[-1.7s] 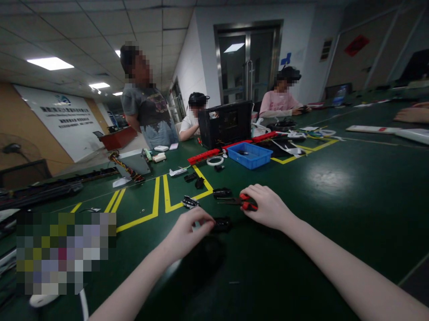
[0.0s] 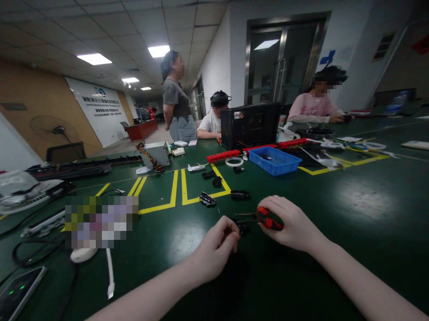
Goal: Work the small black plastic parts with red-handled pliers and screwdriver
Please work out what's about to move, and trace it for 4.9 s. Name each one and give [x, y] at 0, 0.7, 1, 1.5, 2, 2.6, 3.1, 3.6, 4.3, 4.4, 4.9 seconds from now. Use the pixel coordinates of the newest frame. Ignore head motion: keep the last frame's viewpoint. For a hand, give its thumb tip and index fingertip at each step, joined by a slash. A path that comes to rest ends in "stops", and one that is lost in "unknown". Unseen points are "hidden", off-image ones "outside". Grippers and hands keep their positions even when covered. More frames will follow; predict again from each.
black plastic housing: [242, 229] [242, 229] [242, 229] [242, 229] [242, 229] [236, 228] [238, 226] [236, 225] stops
left hand: [237, 233]/[240, 237] [239, 221]/[237, 223] [240, 222]/[237, 223] [247, 216]/[243, 213] [248, 219]/[246, 215] [242, 237]/[243, 222] [240, 232]/[244, 214] [239, 230]/[245, 220] [242, 233]/[247, 223] [242, 233]/[247, 225] [241, 229]/[245, 224]
right hand: [263, 221]/[260, 213] [262, 224]/[258, 217] [263, 225]/[259, 219] [266, 219]/[258, 214] [259, 220]/[262, 219] [258, 209]/[266, 220] stops

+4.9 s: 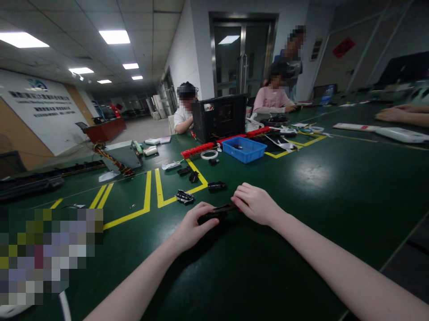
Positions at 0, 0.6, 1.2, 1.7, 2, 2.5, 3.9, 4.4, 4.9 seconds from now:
left hand: [218, 220]/[222, 214] [217, 219]/[220, 210] [219, 224]/[219, 212] [219, 226]/[224, 218] [222, 232]/[225, 219] [221, 227]/[218, 216] [221, 231]/[219, 221] stops

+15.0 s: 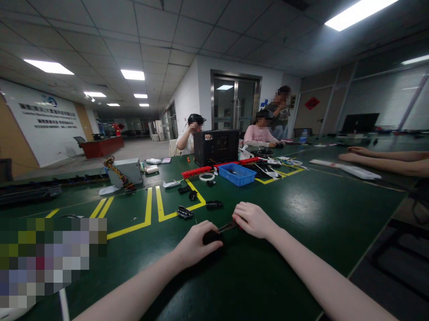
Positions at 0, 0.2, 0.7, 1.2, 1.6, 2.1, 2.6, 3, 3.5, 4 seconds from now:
right hand: [233, 215]/[237, 221] [232, 216]/[238, 223] [232, 218]/[238, 224] [230, 220]/[237, 224] [229, 237]/[238, 225] [230, 231]/[239, 223] stops

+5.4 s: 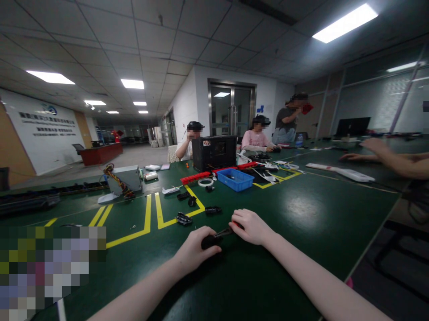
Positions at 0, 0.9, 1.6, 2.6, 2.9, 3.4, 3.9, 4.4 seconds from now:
red-handled pliers: [227, 232] [227, 231] [227, 230] [227, 230] [226, 229] [226, 227] [223, 227] [228, 221]
black plastic housing: [211, 242] [211, 241] [211, 241] [210, 241] [209, 240] [209, 239] [209, 239] [205, 233]
left hand: [220, 248]/[217, 241] [221, 246]/[220, 243] [219, 245]/[219, 239] [219, 247]/[218, 239] [219, 247]/[217, 237] [218, 248]/[217, 236] [218, 251]/[216, 229] [211, 241]/[212, 223]
right hand: [230, 223]/[236, 228] [231, 223]/[232, 224] [230, 222]/[233, 224] [229, 221]/[234, 225] [228, 221]/[232, 225] [228, 219]/[233, 224] [226, 219]/[230, 224] [231, 213]/[232, 216]

